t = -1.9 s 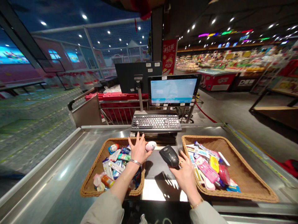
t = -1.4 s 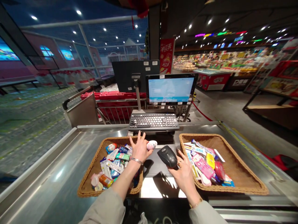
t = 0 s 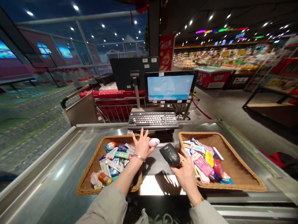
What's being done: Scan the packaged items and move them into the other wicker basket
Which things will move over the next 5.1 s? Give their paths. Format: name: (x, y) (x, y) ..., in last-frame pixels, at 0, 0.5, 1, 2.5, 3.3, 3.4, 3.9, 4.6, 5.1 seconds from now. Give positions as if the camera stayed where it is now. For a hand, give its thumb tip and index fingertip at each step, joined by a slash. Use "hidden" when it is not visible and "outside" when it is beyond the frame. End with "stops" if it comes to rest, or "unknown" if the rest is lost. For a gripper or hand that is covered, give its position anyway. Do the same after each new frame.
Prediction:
black handheld barcode scanner: (170, 154) (183, 153) (200, 154) (231, 156) (185, 144) (180, 143) (164, 143) (158, 146) (158, 147)
small pink and white container: (154, 142) (166, 142) (179, 141) hidden hidden hidden hidden hidden hidden
right hand: (172, 163)/(170, 156) (183, 161)/(184, 155) (199, 161)/(201, 155) (226, 161)/(228, 161) unknown

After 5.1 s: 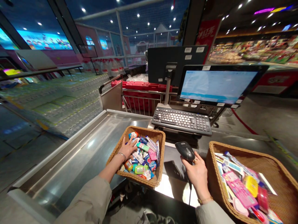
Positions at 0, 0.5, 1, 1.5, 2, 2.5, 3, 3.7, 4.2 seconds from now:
black handheld barcode scanner: (185, 151) (187, 151) (189, 152) (191, 153) (184, 154) (181, 154) (180, 154) (184, 154) (197, 154)
white and purple candy bar: (137, 156) (139, 154) (148, 149) (158, 142) (166, 141) (169, 141) (170, 141) (173, 141) (179, 141)
left hand: (132, 157)/(135, 152) (135, 154)/(135, 151) (145, 150)/(144, 145) (153, 143)/(152, 140) (159, 143)/(158, 141) (162, 143)/(161, 141) (162, 143)/(162, 141) (165, 143)/(165, 141) (171, 143)/(172, 138)
right hand: (183, 158)/(186, 157) (185, 159)/(186, 158) (188, 159)/(188, 158) (189, 161)/(190, 159) (184, 163)/(184, 159) (181, 164)/(180, 162) (182, 165)/(180, 163) (185, 164)/(184, 160) (197, 163)/(196, 158)

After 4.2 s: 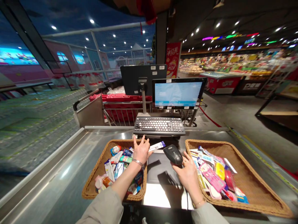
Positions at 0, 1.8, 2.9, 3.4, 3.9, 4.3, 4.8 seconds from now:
black handheld barcode scanner: (173, 155) (219, 158) (226, 158) (223, 158) (199, 153) (180, 152) (171, 154)
white and purple candy bar: (156, 146) (189, 155) (200, 164) stops
left hand: (152, 150)/(152, 145) (181, 149)/(182, 149) (194, 155)/(196, 154) (187, 156)/(190, 145) (172, 158)/(172, 146) (153, 160)/(151, 148) (136, 160)/(134, 151)
right hand: (174, 163)/(174, 159) (217, 166)/(218, 163) (224, 165)/(223, 163) (220, 164)/(221, 164) (198, 160)/(198, 157) (180, 160)/(180, 159) (170, 161)/(171, 160)

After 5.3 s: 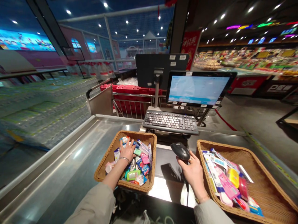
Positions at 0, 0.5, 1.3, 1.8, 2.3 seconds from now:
green and pink gum pack: (136, 151) (136, 151) (140, 149) (142, 147) (136, 149)
left hand: (134, 154)/(136, 147) (134, 154)/(135, 151) (138, 149)/(140, 151) (143, 151)/(142, 151) (137, 152)/(136, 150)

